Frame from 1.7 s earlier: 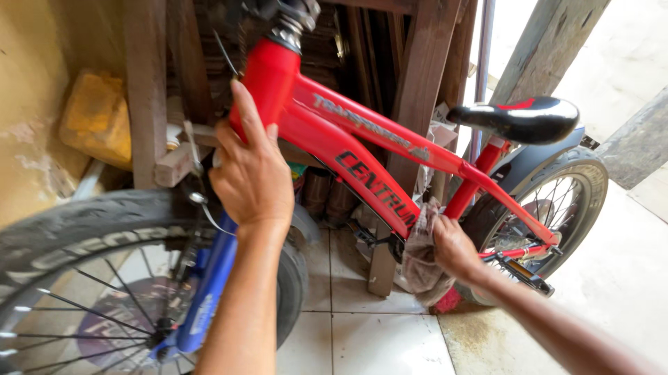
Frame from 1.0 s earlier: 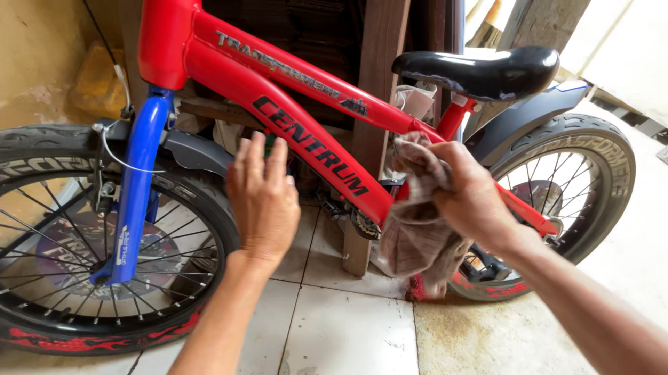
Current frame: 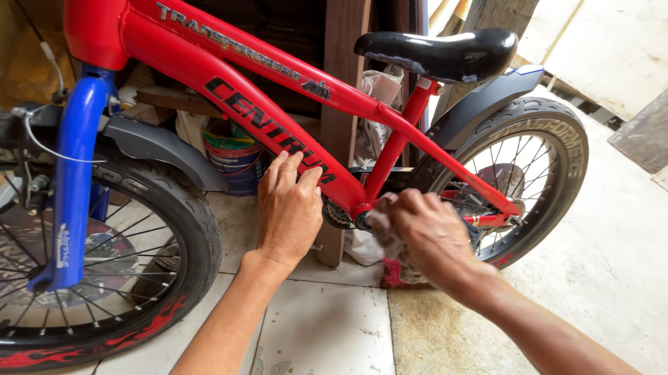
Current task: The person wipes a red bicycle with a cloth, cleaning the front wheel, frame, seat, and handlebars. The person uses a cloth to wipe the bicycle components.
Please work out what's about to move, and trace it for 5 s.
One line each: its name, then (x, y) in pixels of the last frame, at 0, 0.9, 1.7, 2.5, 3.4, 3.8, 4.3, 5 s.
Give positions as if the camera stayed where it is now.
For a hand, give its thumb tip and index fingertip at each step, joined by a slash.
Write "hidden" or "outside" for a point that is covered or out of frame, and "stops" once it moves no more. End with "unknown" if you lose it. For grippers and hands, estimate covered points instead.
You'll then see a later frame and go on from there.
checked grey-brown cloth: (395, 237) (531, 276) (515, 299) (489, 250) (557, 292) (509, 264) (489, 273) (511, 217)
left hand: (315, 190)/(317, 168) (337, 202)/(338, 180) (370, 248)/(371, 216) (360, 233)/(360, 206) (345, 220)/(342, 197) (345, 216)/(341, 194) (341, 215)/(338, 195) (316, 190)/(311, 172)
right hand: (405, 235)/(393, 207) (508, 210)/(475, 201) (498, 230)/(477, 237) (485, 238)/(480, 209) (545, 230)/(534, 198) (527, 236)/(520, 216) (506, 237)/(493, 232) (508, 172)/(487, 163)

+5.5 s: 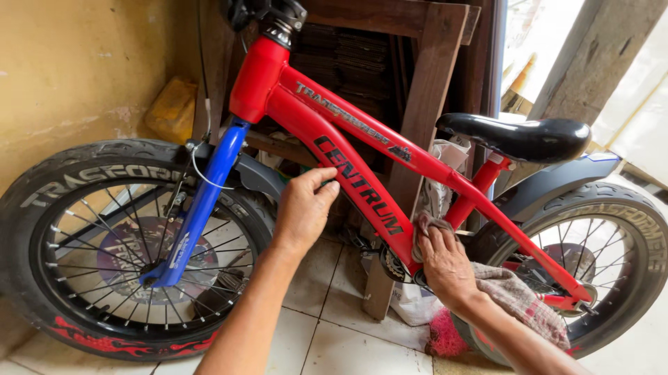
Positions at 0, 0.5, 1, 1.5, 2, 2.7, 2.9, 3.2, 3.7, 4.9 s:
checked grey-brown cloth: (496, 286) (380, 246) (339, 228) (352, 188) (411, 216) (388, 261) (373, 243) (310, 159) (304, 152) (268, 120)
left hand: (339, 183)/(337, 170) (295, 158)/(295, 145) (232, 136)/(235, 126) (199, 139)/(205, 129) (188, 139)/(194, 128) (190, 145)/(195, 133) (174, 145)/(181, 135) (176, 152)/(179, 144) (196, 161)/(183, 149) (203, 183)/(189, 168)
right hand: (427, 255)/(420, 230) (381, 235)/(401, 188) (339, 190)/(351, 148) (338, 153)/(352, 102) (389, 174)/(410, 135) (378, 244)/(349, 221) (355, 209)/(339, 186) (309, 130)/(318, 90) (302, 111)/(322, 72) (253, 112)/(243, 85)

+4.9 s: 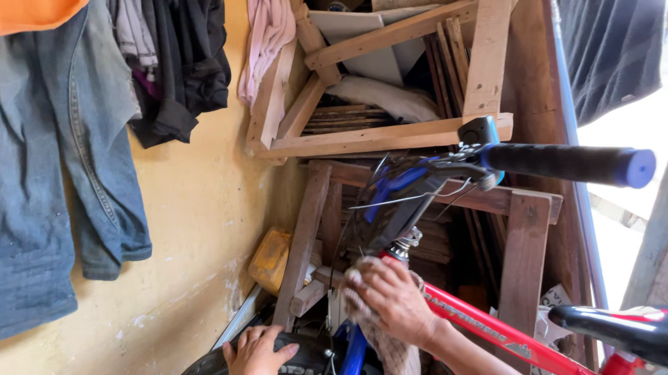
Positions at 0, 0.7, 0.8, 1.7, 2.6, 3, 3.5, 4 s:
checked grey-brown cloth: (381, 318) (417, 294) (405, 301) (584, 226) (574, 234) (559, 269) (482, 226) (481, 249)
left hand: (295, 350)/(279, 327) (290, 345)/(276, 325) (289, 345)/(274, 327) (417, 212)/(402, 185) (470, 185)/(456, 178) (463, 190)/(468, 168) (466, 196)/(458, 170) (454, 192)/(462, 165)
right hand: (364, 305)/(358, 282) (409, 222)/(400, 227) (403, 238)/(402, 226) (539, 128)/(520, 136) (533, 130)/(492, 142) (601, 187)/(578, 177) (459, 125)/(448, 123) (494, 133)/(478, 126)

